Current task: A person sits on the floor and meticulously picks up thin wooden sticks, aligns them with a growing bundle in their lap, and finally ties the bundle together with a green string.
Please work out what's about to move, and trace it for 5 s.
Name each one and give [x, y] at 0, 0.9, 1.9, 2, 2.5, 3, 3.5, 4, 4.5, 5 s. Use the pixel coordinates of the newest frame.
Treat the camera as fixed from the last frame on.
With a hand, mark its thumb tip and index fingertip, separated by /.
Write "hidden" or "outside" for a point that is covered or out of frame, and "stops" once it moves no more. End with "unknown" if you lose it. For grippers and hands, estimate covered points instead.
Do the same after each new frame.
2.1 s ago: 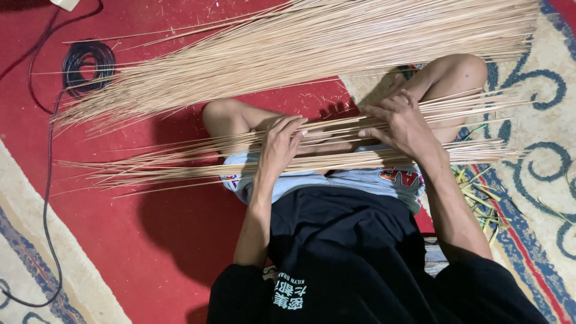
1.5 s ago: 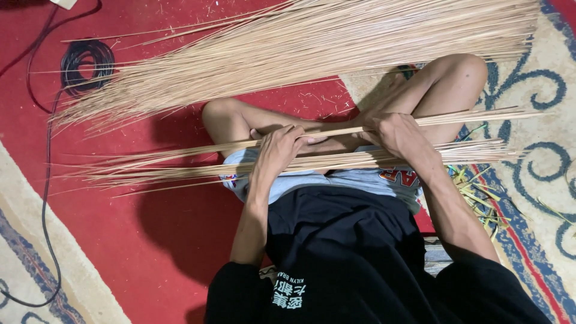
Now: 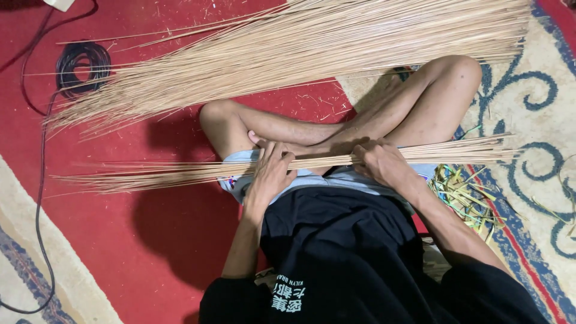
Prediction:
bundle of thin wooden sticks: [301, 164] [268, 149] [239, 137] [245, 137] [223, 142] [225, 145] [229, 148] [229, 142] [226, 139] [234, 143]
left hand: [295, 171]/[289, 162] [316, 142]/[314, 135] [305, 116]/[302, 114] [305, 119]/[308, 110] [326, 124]/[325, 127] [322, 128]/[321, 129] [319, 127]/[317, 128] [332, 139]/[326, 136] [356, 135]/[337, 125] [377, 138]/[350, 132]
right hand: [356, 171]/[356, 151] [363, 137]/[369, 136] [522, 59]/[490, 39] [551, 63]/[471, 41] [443, 81]/[370, 83] [388, 125]/[386, 122] [457, 80]/[423, 73] [432, 85]/[393, 77] [396, 140]/[405, 132] [412, 139]/[421, 127]

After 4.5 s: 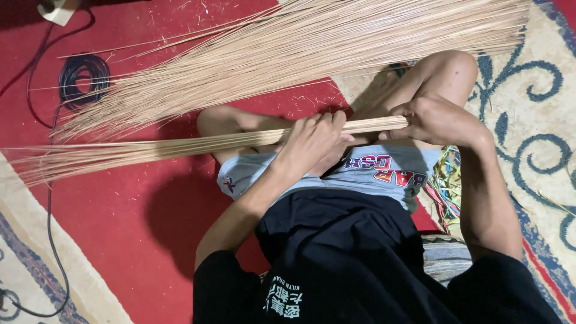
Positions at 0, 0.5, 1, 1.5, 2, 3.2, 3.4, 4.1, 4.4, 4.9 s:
bundle of thin wooden sticks: [220, 142] [229, 146] [233, 145] [246, 157] [249, 152] [251, 149] [252, 148] [247, 150] stops
left hand: [350, 132]/[330, 123] [370, 134]/[343, 129] [386, 126]/[360, 109] [347, 135]/[328, 131] [347, 131]/[325, 129] [346, 123]/[323, 129] [346, 123]/[322, 127] [346, 122]/[325, 122] [345, 124]/[323, 121] [353, 127]/[334, 126]
right hand: [391, 135]/[401, 126] [407, 134]/[416, 121] [421, 126]/[426, 117] [419, 84]/[408, 60] [412, 105]/[432, 96] [428, 102]/[449, 81] [412, 98]/[426, 93] [389, 97]/[410, 94] [429, 82]/[442, 79] [423, 80]/[429, 50]

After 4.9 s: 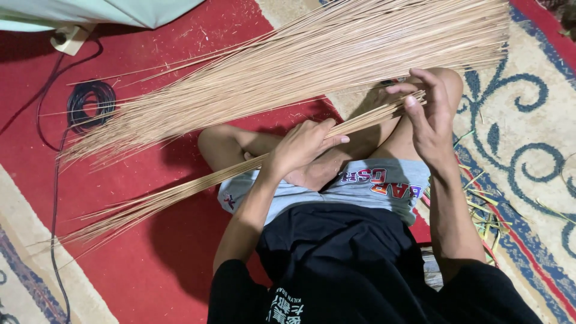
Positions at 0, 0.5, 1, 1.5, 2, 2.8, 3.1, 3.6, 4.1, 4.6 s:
left hand: [345, 140]/[328, 140] [345, 141]/[327, 142] [350, 145]/[333, 144] [350, 145]/[326, 142] [350, 143]/[331, 142] [351, 144]/[331, 143] [354, 145]/[336, 144] [363, 152]/[340, 148] [366, 148]/[352, 133] [338, 147]/[329, 146]
right hand: [406, 95]/[409, 67] [401, 98]/[395, 81] [440, 79]/[389, 79] [504, 86]/[431, 55] [448, 96]/[459, 78] [435, 107]/[444, 103] [527, 92]/[468, 54] [463, 101]/[446, 66] [415, 123]/[422, 129] [398, 127]/[408, 123]

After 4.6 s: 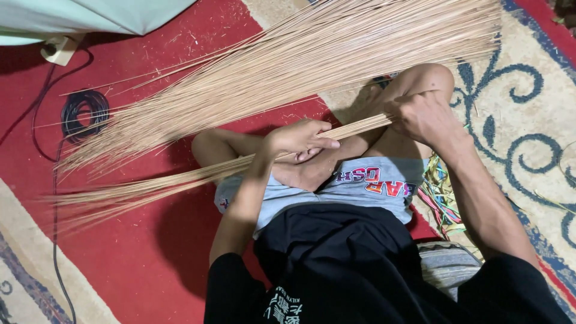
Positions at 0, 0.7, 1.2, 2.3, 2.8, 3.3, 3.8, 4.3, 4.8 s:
bundle of thin wooden sticks: [241, 163] [243, 156] [245, 156] [238, 170] [236, 174] [232, 169] [230, 169] [229, 173] [228, 179]
left hand: [333, 144]/[324, 143] [349, 131]/[342, 123] [338, 126]/[334, 127] [352, 139]/[348, 132] [340, 149]/[325, 151] [344, 135]/[336, 138] [343, 138]/[336, 137] [341, 135]/[335, 133] [333, 140]/[327, 136]
right hand: [393, 122]/[402, 117] [388, 117]/[391, 108] [518, 51]/[452, 28] [390, 135]/[404, 135] [380, 129]/[377, 119] [370, 126]/[381, 131] [372, 121]/[363, 114] [365, 124]/[369, 116] [379, 128]/[385, 128]

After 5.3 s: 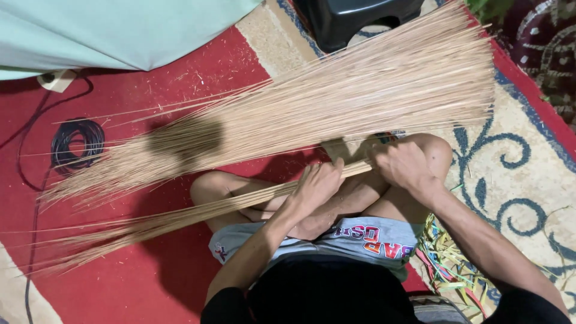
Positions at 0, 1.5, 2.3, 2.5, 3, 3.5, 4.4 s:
bundle of thin wooden sticks: [229, 205] [238, 194] [238, 189] [238, 191] [247, 194] [249, 195] [256, 192]
left hand: [340, 176]/[335, 172] [357, 179]/[347, 169] [351, 174]/[344, 165] [353, 173]/[344, 169] [354, 171]/[351, 169] [357, 180]/[356, 164] [362, 171]/[348, 162]
right hand: [384, 165]/[390, 168] [393, 170]/[401, 172] [392, 164]/[396, 162] [396, 166]/[399, 167] [454, 137]/[401, 106] [487, 134]/[419, 103] [435, 174]/[441, 167]

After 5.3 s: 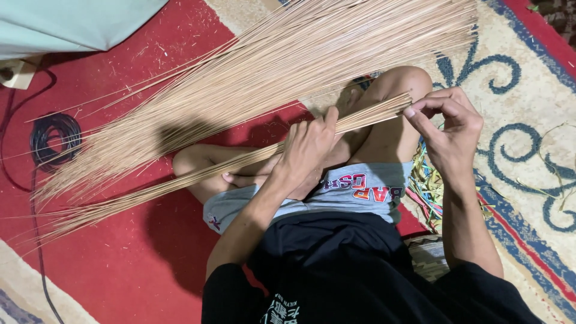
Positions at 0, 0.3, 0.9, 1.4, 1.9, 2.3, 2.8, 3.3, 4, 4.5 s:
right hand: [407, 111]/[413, 107] [410, 115]/[413, 109] [403, 109]/[412, 101] [420, 109]/[423, 106] [403, 115]/[418, 99] [413, 105]/[419, 98] [417, 106]/[418, 101] [426, 110]/[424, 117] [416, 108]/[419, 102] [420, 105]/[421, 105]

